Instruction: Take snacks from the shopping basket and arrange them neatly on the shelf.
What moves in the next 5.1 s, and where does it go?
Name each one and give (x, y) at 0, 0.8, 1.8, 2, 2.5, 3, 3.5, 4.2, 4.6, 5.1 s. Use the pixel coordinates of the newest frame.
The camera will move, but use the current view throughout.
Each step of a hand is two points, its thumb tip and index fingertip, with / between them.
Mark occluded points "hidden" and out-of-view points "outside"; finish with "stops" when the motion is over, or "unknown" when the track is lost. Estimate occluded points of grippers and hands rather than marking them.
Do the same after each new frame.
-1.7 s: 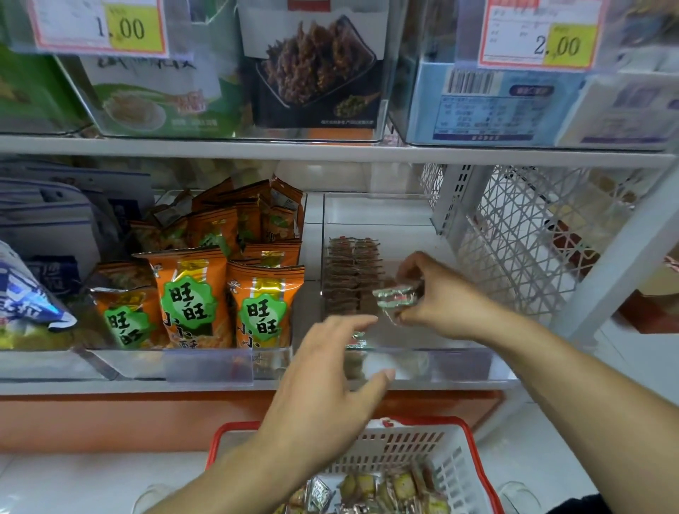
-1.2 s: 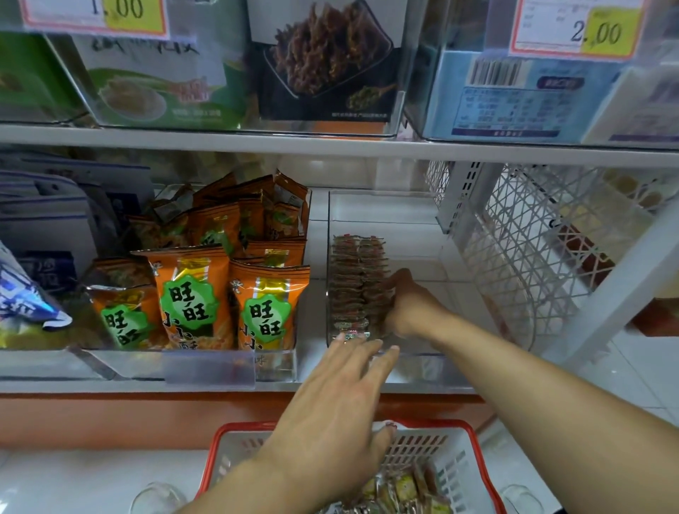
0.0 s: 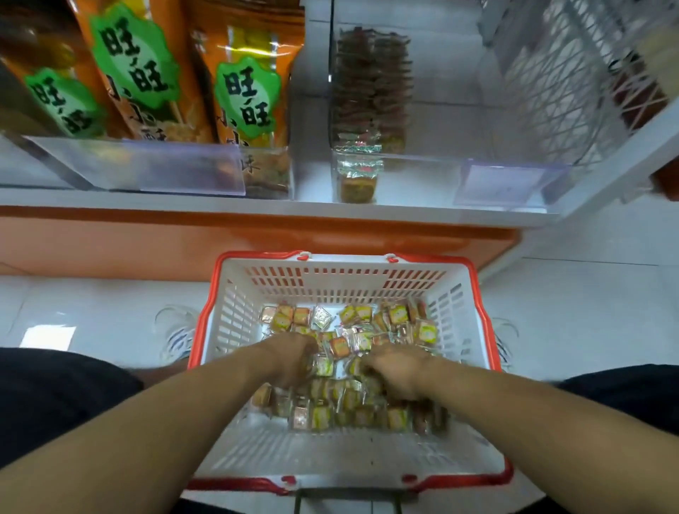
bunch of small wrapped snacks: hidden hidden (401, 281) (422, 229) (437, 174) (455, 141) (408, 200) (377, 156) (382, 189) (409, 172)
bunch of small wrapped snacks: hidden hidden (345, 302) (362, 258) (373, 186) (354, 195) (349, 195) (332, 172) (337, 191) (325, 170)
left hand: (298, 382)/(312, 356) (314, 412)/(353, 387) (354, 280)/(380, 280) (402, 205)/(400, 230) (398, 149)/(394, 175) (388, 181)/(370, 176) (396, 152)/(404, 175) (373, 125)/(400, 151) (373, 150)/(386, 170) (350, 136)/(357, 153)
right hand: (388, 386)/(367, 368) (383, 400)/(372, 391) (371, 297)/(380, 279) (372, 251)/(391, 236) (416, 226)/(405, 131) (452, 182)/(419, 113) (413, 225)/(379, 146) (410, 158)/(396, 112) (383, 184)/(381, 154) (422, 190)/(381, 176)

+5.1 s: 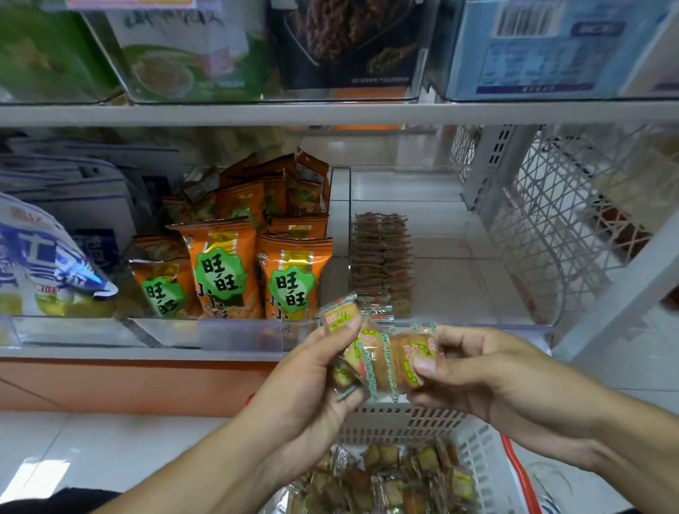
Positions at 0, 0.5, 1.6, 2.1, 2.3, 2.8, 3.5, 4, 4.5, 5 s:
bunch of small wrapped snacks: (412, 358) (416, 335) (413, 404) (420, 383) (444, 277) (416, 308) hidden hidden hidden hidden
bunch of small wrapped snacks: (348, 344) (349, 339) (364, 379) (360, 358) (355, 339) (370, 348) (369, 340) (403, 326) (427, 276) (399, 294)
small wrapped snack packet: hidden hidden hidden hidden hidden hidden hidden (374, 340) (378, 352) (341, 328)
left hand: (366, 328)/(373, 322) (362, 321)/(370, 316) (395, 338)/(384, 356) (381, 325)/(377, 335) (374, 317)/(363, 316) (392, 332)/(358, 306) (425, 403)/(387, 321) (429, 376)/(392, 299) (412, 344)/(389, 310) (386, 310)/(384, 299)
right hand: (422, 377)/(392, 356) (422, 348)/(392, 350) (424, 418)/(369, 379) (426, 421)/(391, 358) (438, 315)/(433, 259) (427, 315)/(413, 296) (379, 333)/(364, 290) (412, 325)/(395, 293) (436, 267)/(430, 251) (413, 290)/(392, 275)

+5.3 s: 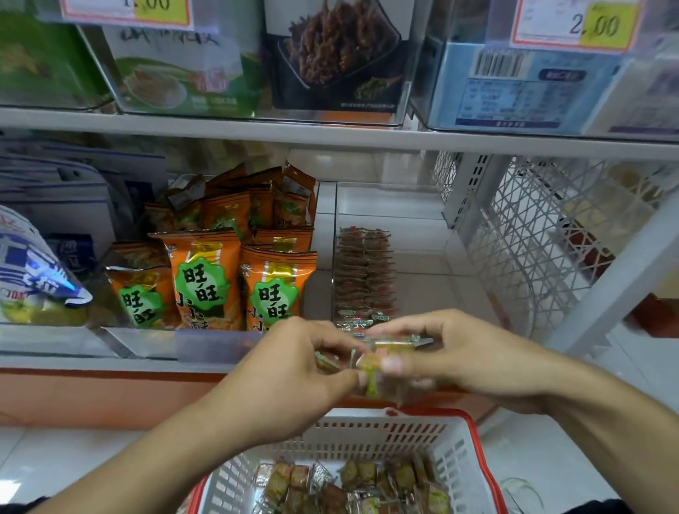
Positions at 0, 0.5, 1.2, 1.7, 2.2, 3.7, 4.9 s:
bunch of small wrapped snacks: (386, 366) (421, 280) (399, 302) (412, 307) (406, 316) hidden hidden
small wrapped snack packet: (331, 362) (325, 340) (337, 353) (337, 352) (340, 353) (388, 297) (402, 246)
left hand: (368, 370)/(373, 359) (369, 326)/(344, 288) (377, 345)/(347, 299) (378, 336)/(318, 274) (377, 346)/(330, 294) (366, 299)/(370, 298) (420, 375)/(419, 298)
right hand: (383, 368)/(362, 338) (417, 296)/(409, 281) (392, 315)/(391, 311) (410, 315)/(406, 322) (394, 332)/(400, 326) (384, 299)/(359, 301) (401, 246)/(412, 241)

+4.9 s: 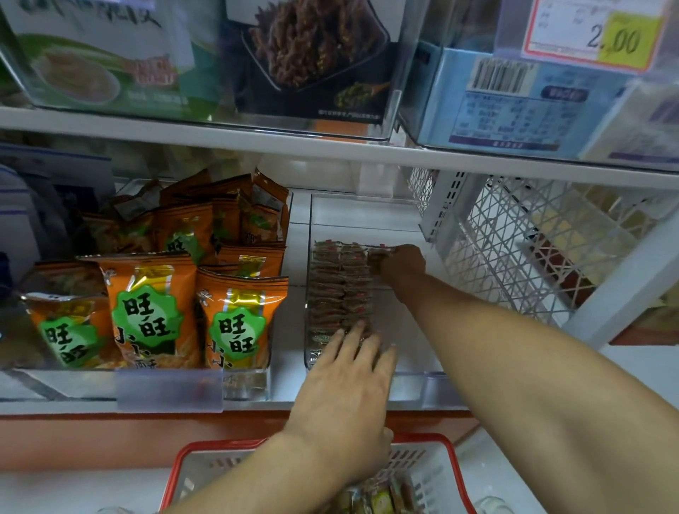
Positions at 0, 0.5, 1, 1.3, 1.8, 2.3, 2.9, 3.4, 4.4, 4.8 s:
bunch of small wrapped snacks: hidden hidden hidden hidden hidden hidden outside (494, 433) (489, 450) (440, 452)
bunch of small wrapped snacks: hidden hidden hidden hidden hidden hidden (364, 488) (363, 437) (379, 422) (379, 435)
left hand: (402, 410)/(401, 325) (405, 413)/(404, 324) outside outside outside outside (389, 461)/(400, 457) (386, 403)/(394, 392) (406, 420)/(391, 388) (412, 411)/(397, 394)
right hand: (379, 261)/(390, 256) (406, 259)/(403, 236) (376, 486)/(365, 473) outside outside outside (412, 435)/(393, 391) (386, 372)/(383, 336) (393, 361)/(409, 327) (383, 379)/(391, 296)

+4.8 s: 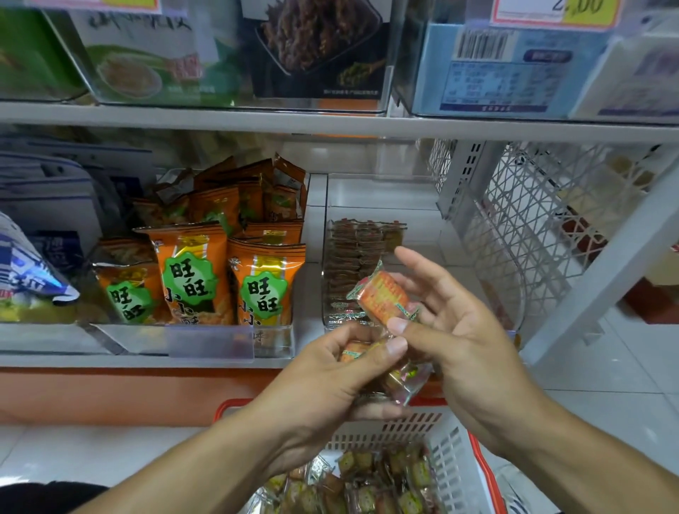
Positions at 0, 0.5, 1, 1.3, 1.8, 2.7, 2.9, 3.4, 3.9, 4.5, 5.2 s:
bunch of small wrapped snacks: (384, 299) (429, 256) (429, 292) (444, 300) (424, 330) (445, 293) (430, 254) (403, 244) (393, 249) hidden hidden
bunch of small wrapped snacks: (384, 371) (392, 349) (363, 345) (356, 335) (353, 343) (353, 307) (374, 302) (370, 297) (377, 300) (358, 297) (387, 308)
left hand: (409, 346)/(402, 341) (411, 360)/(408, 337) (406, 341)/(396, 313) (401, 349)/(385, 315) (405, 369)/(382, 328) (396, 322)/(382, 274) (408, 312)/(399, 281) (399, 300)/(393, 279) (378, 300)/(390, 263) (377, 318)/(359, 251) (385, 320)/(384, 286)
right hand: (388, 326)/(393, 253) (426, 302)/(416, 255) (411, 331)/(405, 266) (411, 337)/(427, 322) (400, 341)/(377, 324) (426, 320)/(398, 281) (417, 280)/(415, 253) (402, 259)/(411, 229) (405, 243)/(418, 213) (402, 276)/(401, 244) (409, 303)/(375, 291)

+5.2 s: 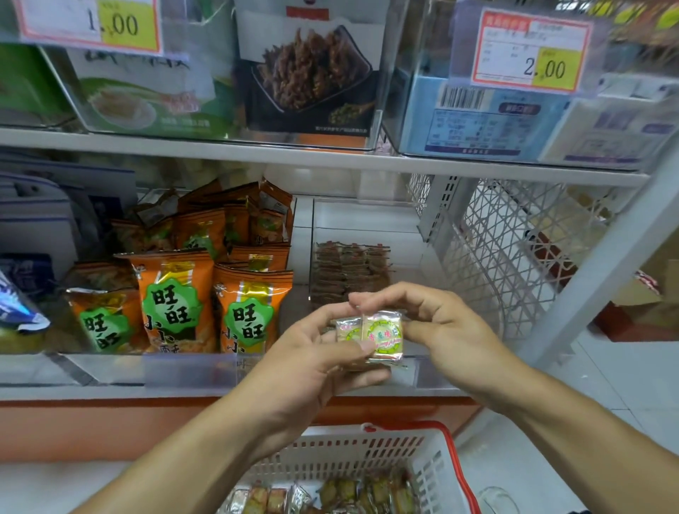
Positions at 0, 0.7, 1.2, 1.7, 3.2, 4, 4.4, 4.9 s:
bunch of small wrapped snacks: (373, 335) (399, 287) (383, 291) (383, 292) (383, 292) hidden hidden hidden
bunch of small wrapped snacks: hidden hidden hidden hidden hidden (388, 289) (392, 302) (391, 317)
left hand: (373, 348)/(371, 313) (379, 368)/(375, 287) (378, 398)/(388, 321) (364, 416)/(393, 351) outside/(320, 513) (367, 349)/(373, 323) (403, 371)/(390, 328) (397, 374)/(386, 334)
right hand: (396, 329)/(363, 318) (390, 307)/(397, 277) (393, 296)/(396, 266) (406, 260)/(398, 238) outside/(359, 508) (376, 316)/(365, 288) (376, 308)/(377, 293) (368, 335)/(375, 305)

